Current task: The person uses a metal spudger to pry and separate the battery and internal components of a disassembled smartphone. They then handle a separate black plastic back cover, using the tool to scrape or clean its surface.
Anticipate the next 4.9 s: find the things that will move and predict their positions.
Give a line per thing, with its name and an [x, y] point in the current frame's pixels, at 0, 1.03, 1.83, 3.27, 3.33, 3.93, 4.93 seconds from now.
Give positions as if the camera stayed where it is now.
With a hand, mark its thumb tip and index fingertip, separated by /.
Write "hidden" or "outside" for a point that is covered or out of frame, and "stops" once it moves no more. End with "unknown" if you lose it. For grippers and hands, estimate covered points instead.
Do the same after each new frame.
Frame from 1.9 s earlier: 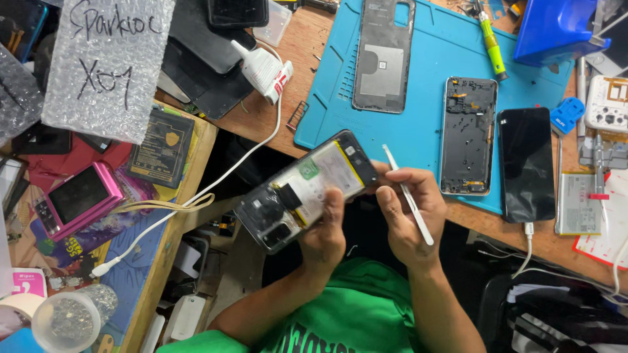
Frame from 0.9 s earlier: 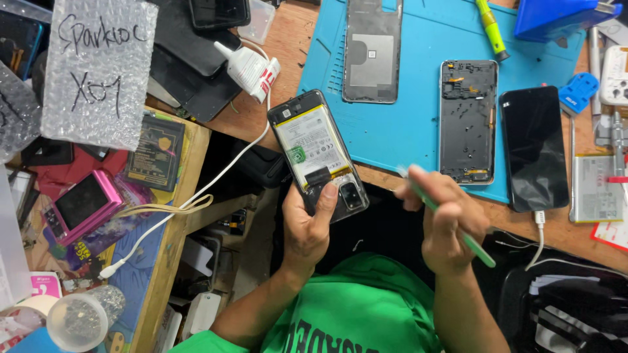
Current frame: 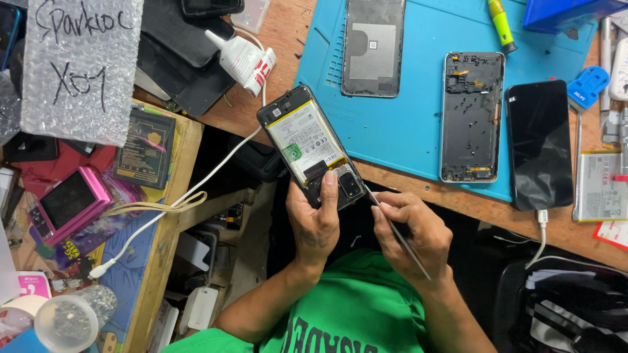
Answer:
metal tweezers-like pry tool: [396, 231] [387, 232] [376, 204] [379, 221] [378, 220] [378, 218] [365, 213]
left hand: [331, 175]/[329, 163] [327, 167]/[331, 161] [325, 165]/[332, 160] [324, 164]/[333, 162] stops
right hand: [374, 208]/[387, 211] [363, 209]/[373, 207] [355, 183]/[360, 179] [360, 201]/[363, 193] [359, 200]/[362, 192] [363, 201]/[361, 191] [350, 191]/[354, 188]

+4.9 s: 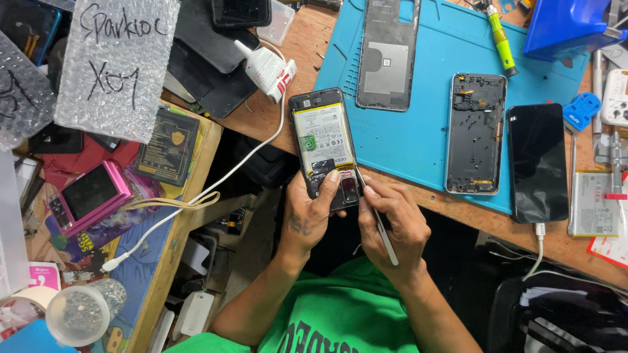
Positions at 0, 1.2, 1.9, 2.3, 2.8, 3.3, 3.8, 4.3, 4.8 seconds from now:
metal tweezers-like pry tool: [377, 217] [373, 204] [373, 207] [373, 197] [379, 209] [381, 213] [377, 208] [373, 187] [373, 189]
right hand: [362, 195]/[367, 192] [359, 184]/[362, 176] [361, 187]/[364, 182] [360, 180]/[363, 171] [365, 190]/[368, 185] [369, 194]/[372, 190] [363, 190]/[367, 183] [360, 169]/[360, 162] [358, 167]/[361, 163]

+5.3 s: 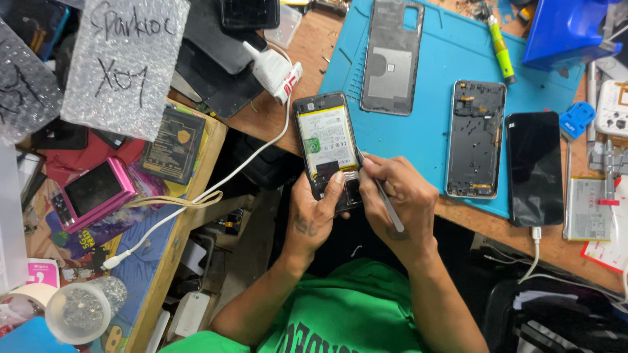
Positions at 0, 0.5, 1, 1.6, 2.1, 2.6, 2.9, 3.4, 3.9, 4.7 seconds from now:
metal tweezers-like pry tool: [380, 189] [382, 191] [377, 161] [374, 188] [370, 173] [366, 157] [369, 149] [377, 137] [374, 145] [375, 190]
right hand: [364, 169]/[366, 163] [365, 166]/[367, 164] [361, 142]/[365, 134] [362, 168]/[365, 160] [355, 154]/[360, 145] [352, 143]/[355, 129] [354, 133]/[356, 121] [358, 120]/[356, 110] [357, 129]/[360, 118] [360, 170]/[366, 166]

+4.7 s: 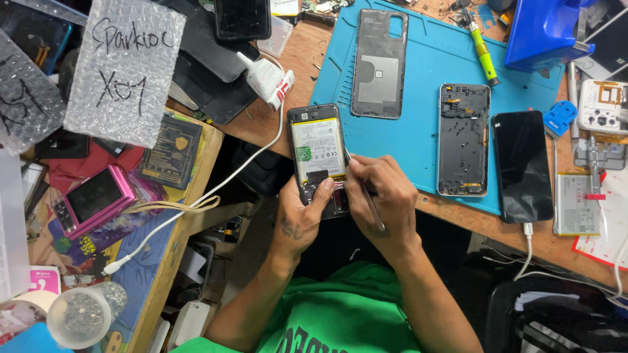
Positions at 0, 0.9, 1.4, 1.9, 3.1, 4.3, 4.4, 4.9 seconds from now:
opened smartphone with exposed battery: [319, 161] [317, 160] [318, 161] [316, 161] [315, 160] [229, 167] stops
metal tweezers-like pry tool: [364, 189] [361, 201] [359, 208] [351, 170] [355, 171] [346, 188] [336, 204] [333, 178]
left hand: [330, 180]/[335, 169] [330, 179]/[336, 171] [330, 178]/[334, 170] [331, 179]/[335, 171] [328, 179]/[332, 167] [254, 199]/[252, 180] stops
right hand: [349, 170]/[354, 166] [348, 181]/[351, 178] [347, 185]/[349, 178] [339, 157]/[343, 146] [342, 150]/[345, 144] [321, 189]/[327, 151] [298, 203]/[294, 186] [314, 184]/[316, 162]

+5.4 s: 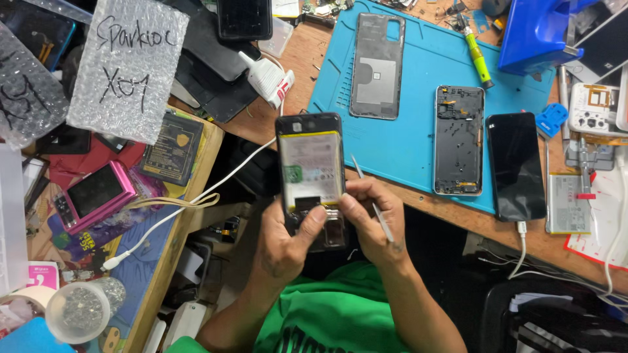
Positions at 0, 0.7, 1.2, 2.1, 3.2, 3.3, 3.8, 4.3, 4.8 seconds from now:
opened smartphone with exposed battery: [312, 181] [341, 200] [361, 216] [340, 177] [440, 156] [442, 160] [408, 139] [411, 94] [416, 90]
metal tweezers-like pry tool: [374, 201] [406, 199] [437, 194] [531, 228] [471, 227] [473, 231] [437, 200] [408, 145] [418, 186]
black phone back cover: [377, 67] [377, 67] [377, 67] [377, 67] [377, 67] [386, 61] [339, 53] [311, 127] [315, 120]
left hand: [321, 210]/[328, 194] [351, 232]/[355, 216] [349, 260]/[355, 238] [353, 179]/[347, 158] [406, 110]/[362, 52] [411, 109]/[365, 45] [336, 83]/[331, 83] [329, 167]/[329, 159] [336, 149]/[336, 156]
right hand: [344, 199]/[340, 190] [375, 200]/[368, 188] [409, 195]/[408, 160] [543, 230]/[505, 184] [455, 206]/[464, 204] [455, 208]/[466, 206] [427, 181]/[425, 174] [394, 140]/[395, 120] [421, 181]/[412, 146]

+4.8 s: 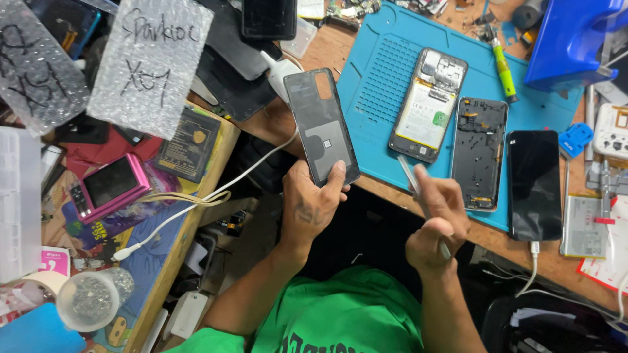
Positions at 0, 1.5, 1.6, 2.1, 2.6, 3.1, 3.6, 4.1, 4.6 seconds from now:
metal tweezers-like pry tool: [424, 206] [380, 202] [379, 200] [375, 193] [371, 181] [384, 224] [377, 215] [373, 197] [369, 202]
black phone back cover: [322, 127] [334, 132] stops
left hand: [343, 160]/[342, 166] [345, 171]/[337, 145] stops
right hand: [428, 202]/[420, 165] [371, 186]/[383, 195] [369, 185]/[380, 192] [365, 178]/[374, 184] [361, 166]/[368, 168] [374, 208]/[383, 213] [368, 198]/[376, 209] [364, 183]/[370, 190] [363, 188]/[369, 199]

